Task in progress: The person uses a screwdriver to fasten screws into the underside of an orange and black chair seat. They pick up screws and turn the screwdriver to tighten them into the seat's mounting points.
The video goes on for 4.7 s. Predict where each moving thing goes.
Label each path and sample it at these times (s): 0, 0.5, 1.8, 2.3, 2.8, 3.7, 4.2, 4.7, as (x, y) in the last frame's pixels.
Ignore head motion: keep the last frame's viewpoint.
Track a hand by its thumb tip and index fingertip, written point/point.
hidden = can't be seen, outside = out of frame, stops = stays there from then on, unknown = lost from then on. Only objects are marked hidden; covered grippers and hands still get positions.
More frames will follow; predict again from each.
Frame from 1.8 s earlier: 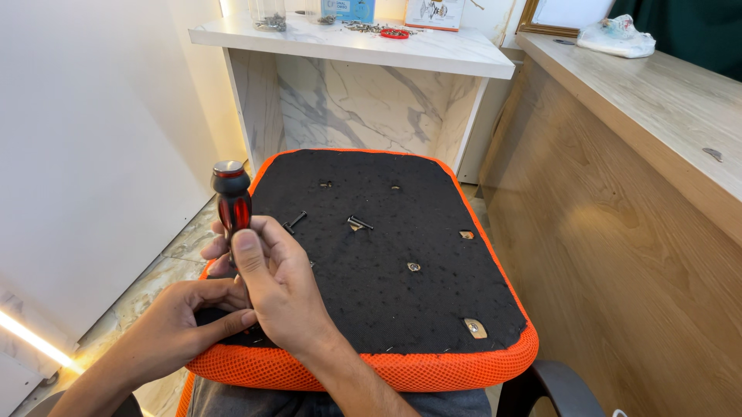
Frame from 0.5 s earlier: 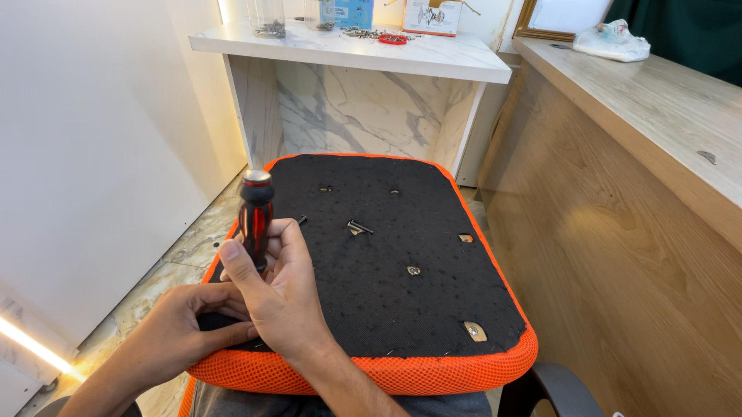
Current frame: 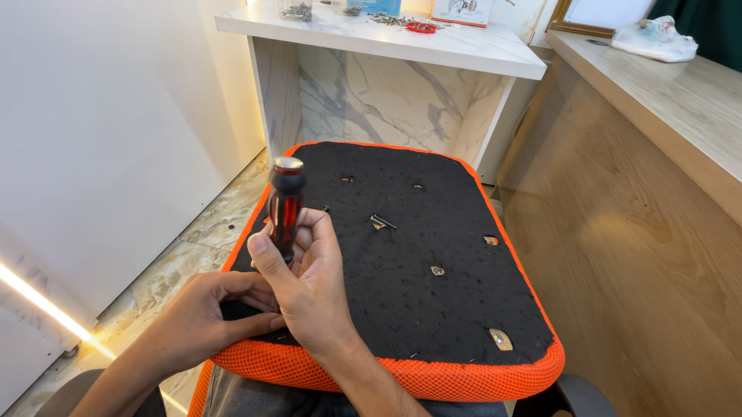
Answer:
red and black screwdriver: (285, 214) (293, 211) (433, 201) (489, 218) (495, 218) (492, 201) (493, 202) (533, 212)
orange and black chair seat: (388, 255) (388, 255) (388, 255) (375, 248) (375, 248) (393, 252) stops
dark metal screw: (325, 208) (325, 208) (325, 208) (325, 208) (325, 208) (326, 227) (339, 220) (469, 221)
left hand: (282, 320)/(287, 304) (281, 322)/(288, 301) (272, 269)/(268, 224) (310, 223)/(273, 194) (305, 231)/(266, 198) (324, 235)/(322, 225) (331, 222)/(324, 217) (460, 226)/(473, 221)
right hand: (263, 232)/(268, 217) (271, 230)/(272, 226) (415, 197)/(419, 198) (472, 212)/(478, 227) (480, 207)/(482, 216) (481, 193)/(474, 210) (490, 190)/(473, 204) (556, 200)/(527, 203)

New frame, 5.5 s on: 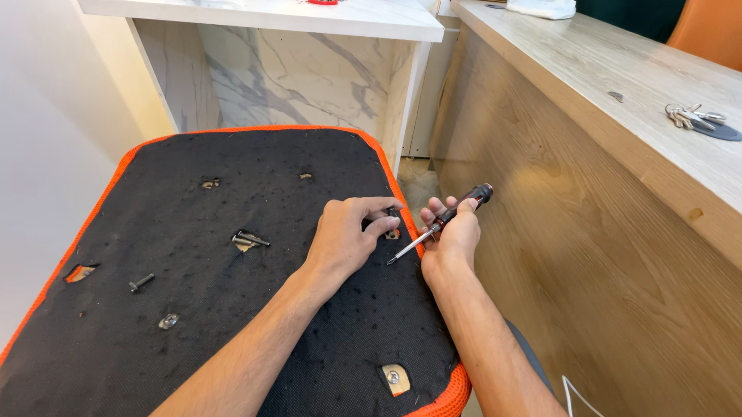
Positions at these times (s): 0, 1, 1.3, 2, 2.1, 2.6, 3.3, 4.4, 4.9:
red and black screwdriver: (453, 212) (453, 209) (455, 173) (462, 163) (465, 163) (436, 172) (406, 155) (401, 138) (397, 140)
left hand: (393, 220)/(398, 203) (395, 233)/(401, 218) (391, 234)/(398, 218) (392, 237)/(392, 219) (393, 237)/(391, 218) (395, 238)/(393, 222) (396, 241)/(385, 228) (392, 244)/(380, 233) (384, 245)/(375, 234)
right hand: (475, 199)/(452, 202) (466, 198)/(449, 198) (457, 174)/(450, 161) (432, 167)/(484, 136) (433, 167)/(486, 136) (401, 178)/(470, 133) (392, 168)/(416, 94) (405, 141)/(407, 117) (398, 159)/(383, 154)

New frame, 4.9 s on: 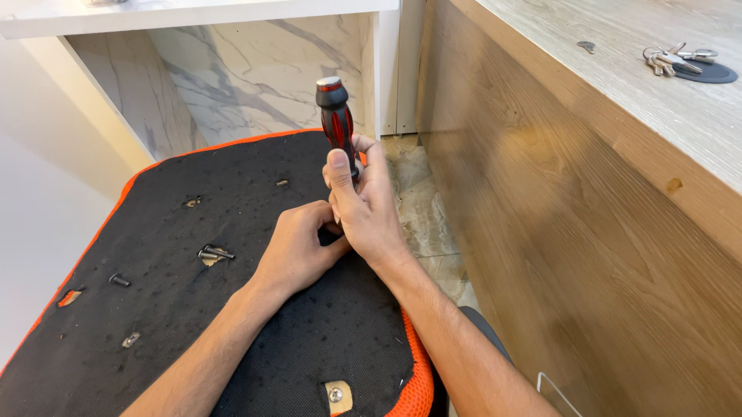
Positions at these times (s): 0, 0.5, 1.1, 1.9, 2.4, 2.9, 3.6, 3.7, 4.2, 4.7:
red and black screwdriver: (339, 132) (351, 131) (366, 122) (339, 127) (350, 125) (345, 119) (340, 121) (345, 121) (354, 121) (344, 123)
right hand: (339, 152)/(330, 147) (361, 143)/(331, 142) (366, 137)/(351, 145) (344, 146)/(329, 138) (358, 144)/(326, 142) (355, 148)/(333, 150) (343, 150)/(330, 151) (337, 153)/(335, 150) (347, 146)/(336, 144) (359, 143)/(327, 141)

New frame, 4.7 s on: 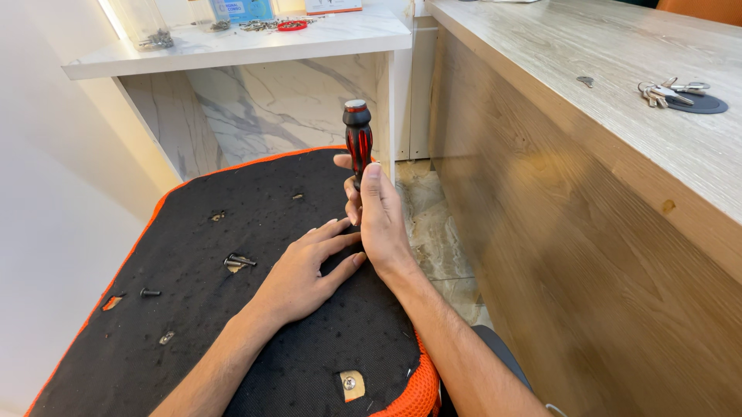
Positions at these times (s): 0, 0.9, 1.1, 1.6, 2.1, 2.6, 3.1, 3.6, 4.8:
right hand: (372, 166)/(343, 165) (355, 171)/(348, 165) (365, 167)/(342, 166) (376, 165)/(347, 162) (364, 167)/(349, 162) (357, 170)/(354, 165) (354, 174)/(349, 172) (363, 171)/(358, 168) (352, 174)/(354, 167)

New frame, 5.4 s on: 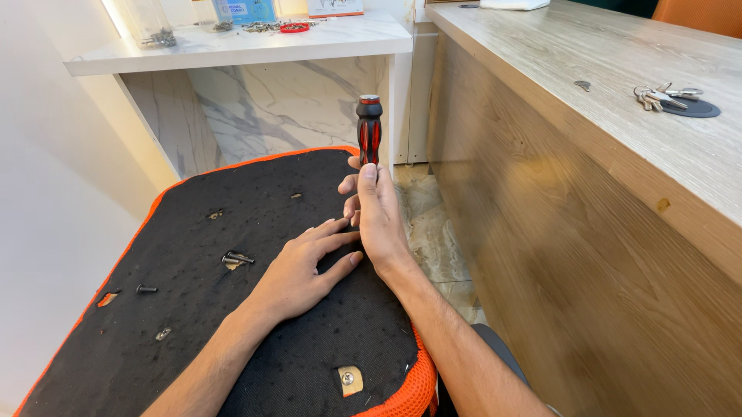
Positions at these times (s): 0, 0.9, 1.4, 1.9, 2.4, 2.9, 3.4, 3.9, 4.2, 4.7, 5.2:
red and black screwdriver: (369, 142) (358, 142) (353, 142) (353, 143) (361, 143) (365, 146) (359, 142) (358, 145) (363, 144) (363, 144) (352, 146)
right hand: (369, 168)/(352, 166) (363, 168)/(344, 168) (360, 168)/(343, 168) (358, 167)/(348, 168) (358, 170)/(355, 169) (357, 172)/(348, 171) (362, 171)/(348, 169) (365, 167)/(342, 169) (356, 171)/(354, 167) (364, 169)/(347, 169) (368, 167)/(338, 173)

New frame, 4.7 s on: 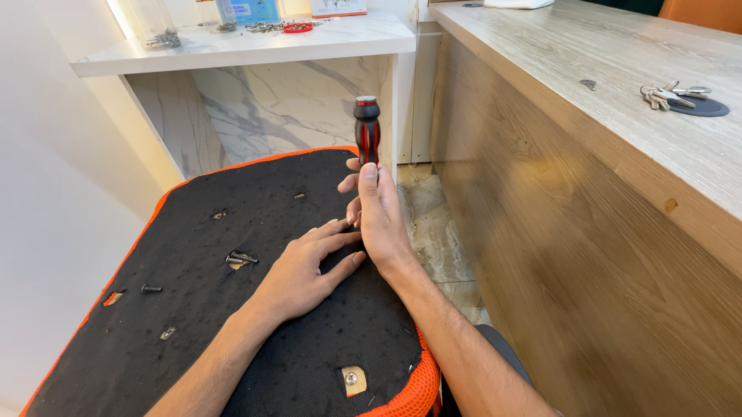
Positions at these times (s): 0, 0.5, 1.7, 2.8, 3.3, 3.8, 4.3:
red and black screwdriver: (368, 144) (356, 146) (366, 143) (375, 142) (376, 145) (379, 140) (387, 143)
left hand: (359, 259)/(361, 236) (359, 259)/(360, 237) (357, 259)/(358, 238) (355, 255)/(336, 223) stops
right hand: (369, 169)/(352, 169) (372, 167)/(342, 173) (366, 170)/(355, 168) (374, 163)/(356, 162) (363, 189)/(361, 161) (376, 166)/(362, 163) (392, 163)/(365, 161)

